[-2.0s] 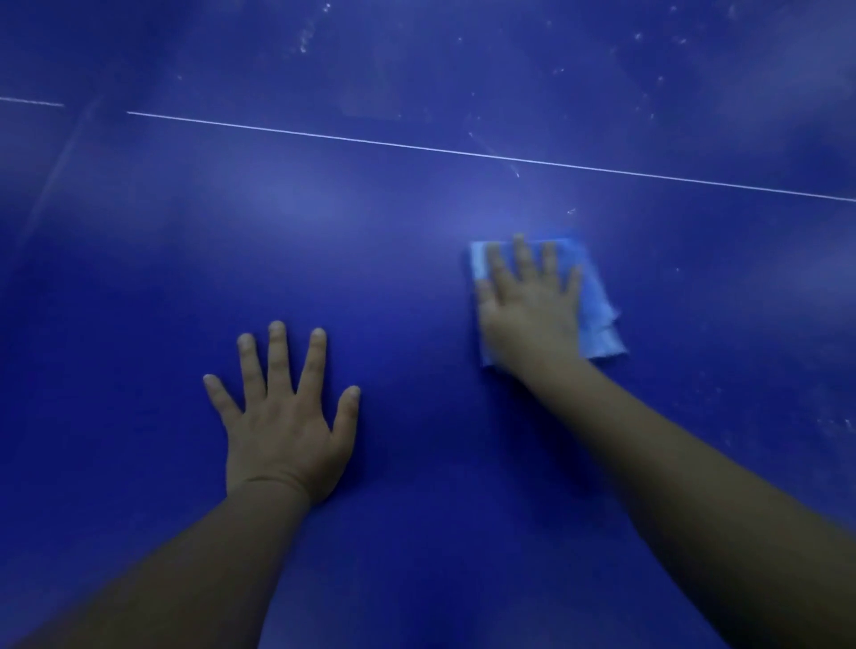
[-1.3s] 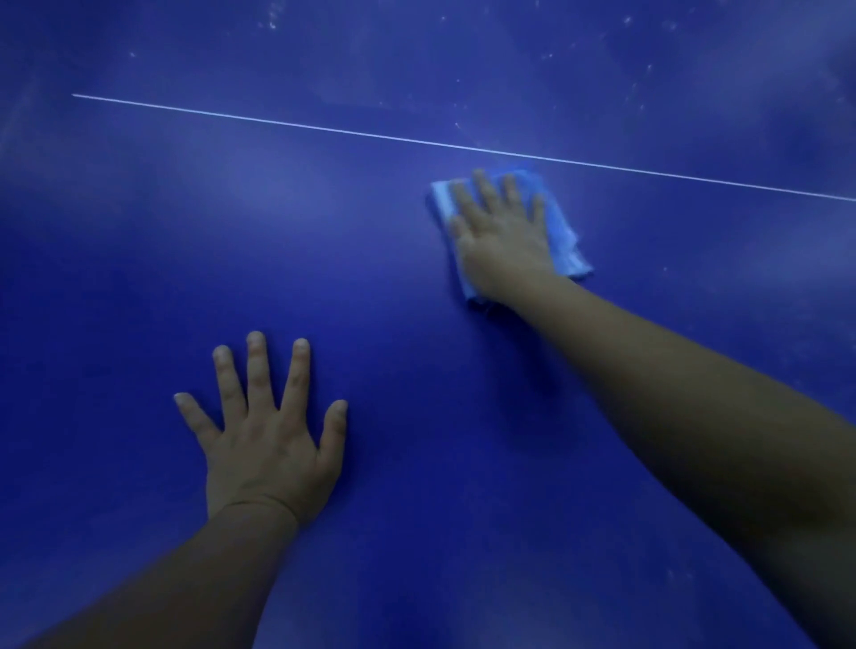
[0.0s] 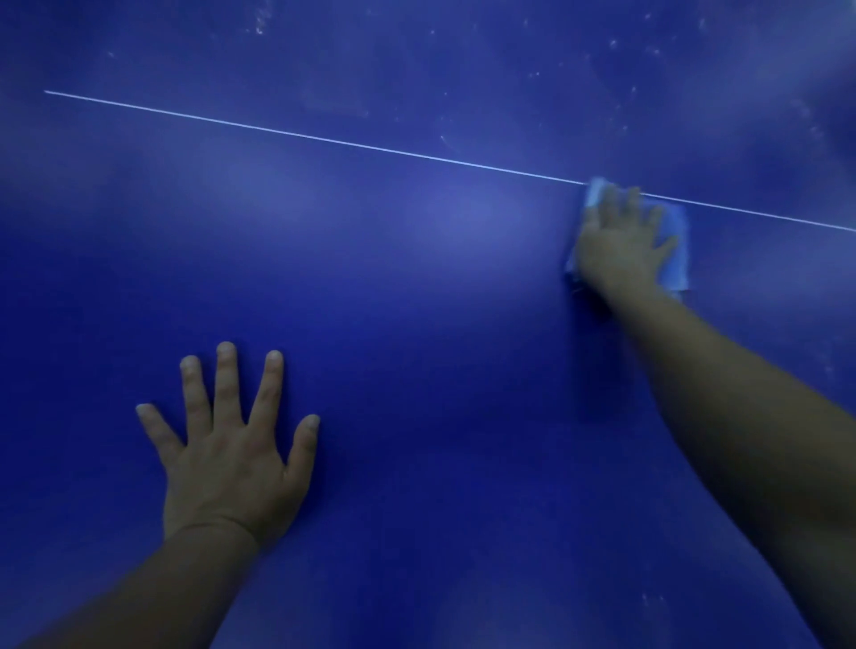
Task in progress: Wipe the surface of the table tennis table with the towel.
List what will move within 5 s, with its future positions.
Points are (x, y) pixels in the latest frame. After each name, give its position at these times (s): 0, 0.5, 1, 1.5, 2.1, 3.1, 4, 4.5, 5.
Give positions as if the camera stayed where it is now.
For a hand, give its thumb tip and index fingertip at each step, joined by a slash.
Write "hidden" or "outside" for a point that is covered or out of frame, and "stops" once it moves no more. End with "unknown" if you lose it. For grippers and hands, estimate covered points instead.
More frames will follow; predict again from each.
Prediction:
folded blue towel: (630, 242) (626, 314) (614, 454) (666, 497) outside outside outside outside outside
left hand: (309, 417)/(268, 356) (311, 415)/(266, 354) (313, 418)/(265, 352) (326, 472)/(286, 400) outside/(348, 574) outside/(355, 578) outside/(359, 582) outside outside
right hand: (597, 214)/(613, 185) (576, 332)/(560, 294) (565, 497)/(537, 449) (602, 510)/(586, 451) outside outside outside outside outside

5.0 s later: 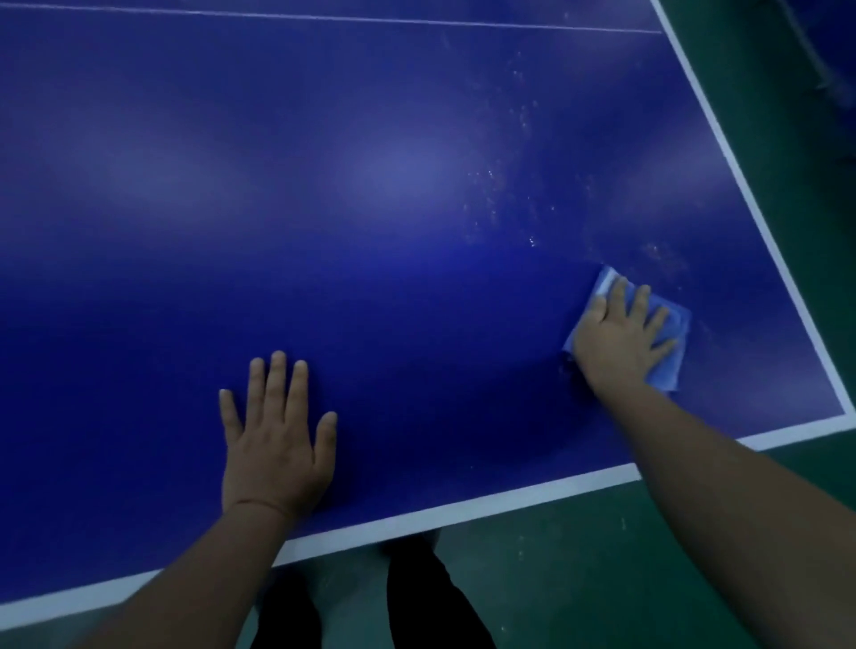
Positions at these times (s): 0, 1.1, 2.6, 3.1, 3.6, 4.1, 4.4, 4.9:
folded blue towel: (630, 332) (600, 368) (469, 169) (455, 88) (449, 93) (527, 50) (440, 72) (495, 145)
left hand: (327, 411)/(292, 365) (326, 410)/(296, 363) (333, 172)/(294, 136) (338, 156)/(308, 121) (335, 151)/(305, 118) (336, 157)/(306, 133) (335, 159)/(307, 136) (336, 155)/(305, 124)
right hand: (606, 298)/(628, 284) (560, 344)/(572, 314) (428, 168)/(420, 142) (414, 82)/(415, 59) (409, 81)/(415, 55) (496, 33)/(510, 13) (403, 72)/(401, 39) (473, 177)/(452, 166)

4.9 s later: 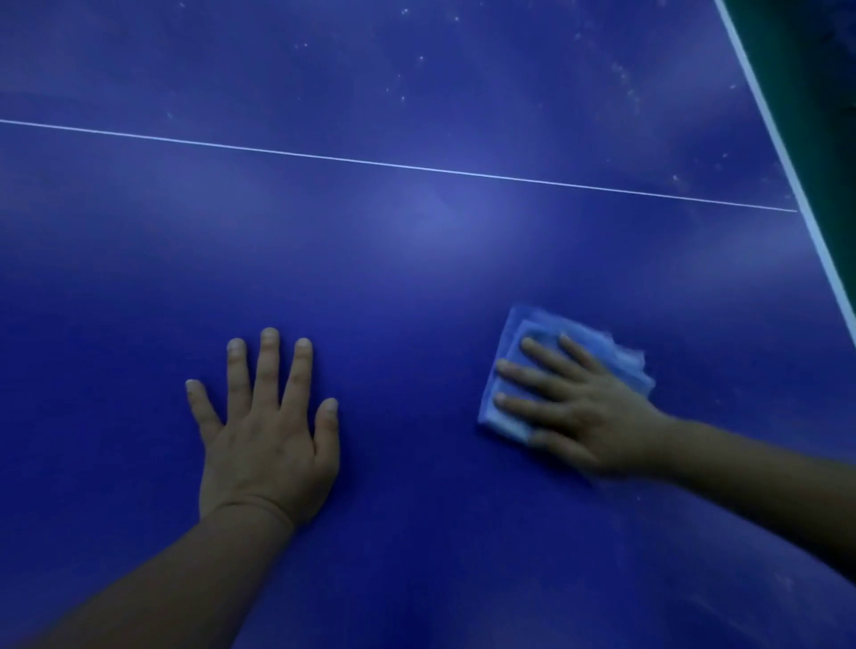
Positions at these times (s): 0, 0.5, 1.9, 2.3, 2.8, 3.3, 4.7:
folded blue towel: (563, 385) (553, 427) (655, 627) outside outside outside outside
left hand: (326, 398)/(292, 336) (326, 398)/(292, 338) outside/(317, 583) outside/(303, 631) outside/(305, 629) outside/(318, 637) outside
right hand: (525, 429)/(495, 391) (522, 483)/(485, 449) (590, 579)/(616, 524) outside outside outside outside

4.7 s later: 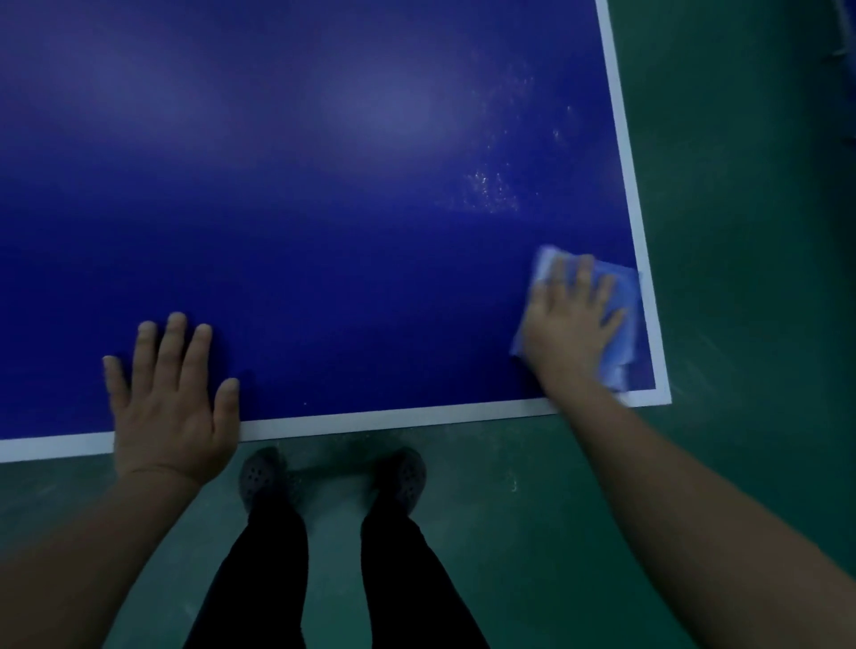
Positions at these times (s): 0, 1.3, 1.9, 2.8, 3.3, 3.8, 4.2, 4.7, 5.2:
folded blue towel: (579, 318) (479, 335) (567, 294) (625, 309) (641, 380) (632, 297) (553, 335) (561, 321) (402, 209)
left hand: (228, 373)/(195, 328) (220, 376)/(194, 328) (225, 378)/(200, 334) (384, 383)/(355, 337) (382, 382)/(354, 335) (384, 380)/(353, 333) (383, 381)/(354, 334) (382, 383)/(355, 338) (379, 374)/(354, 338)
right hand: (543, 288)/(562, 257) (433, 337)/(435, 294) (530, 269)/(550, 238) (585, 292)/(595, 254) (602, 370)/(612, 328) (597, 284)/(607, 247) (505, 327)/(512, 281) (517, 305)/(530, 263) (353, 208)/(352, 169)

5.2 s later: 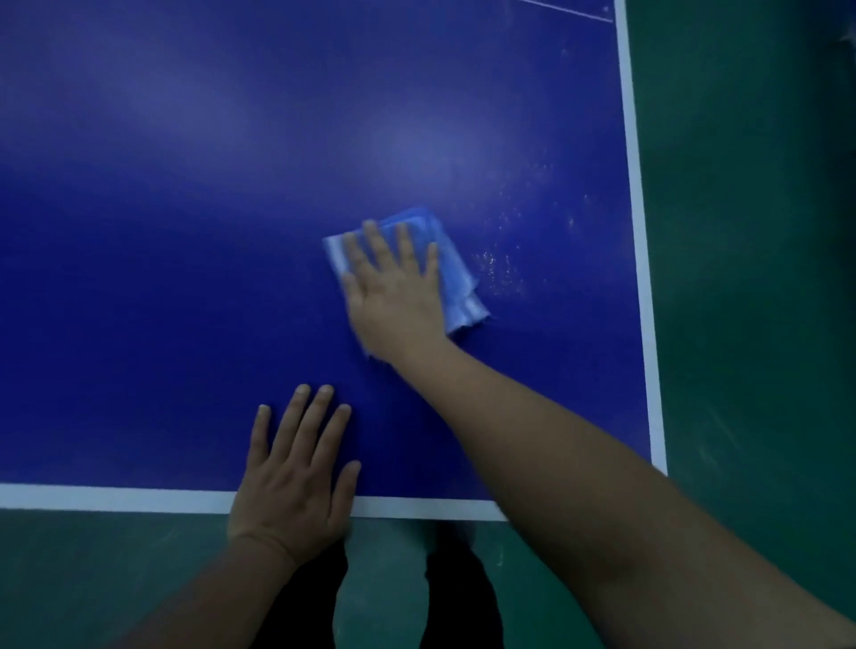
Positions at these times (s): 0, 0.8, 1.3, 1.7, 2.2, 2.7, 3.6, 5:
folded blue towel: (404, 281) (615, 228) (627, 292) (611, 416) (599, 444) (629, 463) (472, 348) (560, 250)
left hand: (353, 457)/(335, 409) (461, 455)/(424, 406) (465, 452)/(425, 404) (426, 500)/(389, 447) (431, 499)/(391, 442) (428, 497)/(382, 444) (448, 482)/(386, 524) (590, 475)/(531, 515)
right hand: (353, 277)/(358, 237) (582, 217)/(583, 183) (592, 284)/(591, 245) (567, 417)/(556, 368) (566, 477)/(533, 440) (596, 487)/(570, 444) (467, 395)/(423, 388) (529, 280)/(495, 252)

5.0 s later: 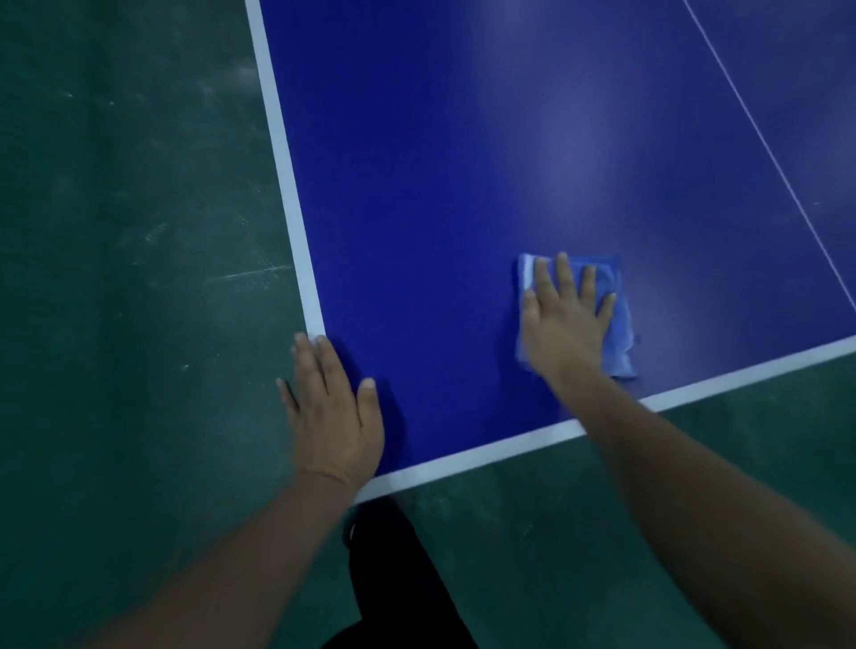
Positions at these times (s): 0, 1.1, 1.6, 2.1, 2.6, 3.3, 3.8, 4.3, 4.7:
folded blue towel: (575, 316) (521, 300) (686, 209) (750, 229) (741, 275) (674, 335) (700, 323) (701, 273) (785, 198)
left hand: (366, 380)/(317, 340) (504, 405)/(467, 365) (510, 403)/(464, 368) (505, 406)/(464, 364) (506, 404)/(464, 362) (510, 403)/(466, 361) (513, 400)/(463, 364) (681, 357)/(629, 326) (674, 361)/(623, 329)
right hand: (530, 291)/(543, 260) (476, 301)/(472, 265) (658, 187)/(670, 165) (724, 206)/(735, 183) (707, 252)/(710, 223) (639, 320)/(636, 283) (664, 309)/(657, 274) (668, 270)/(656, 236) (767, 177)/(774, 155)

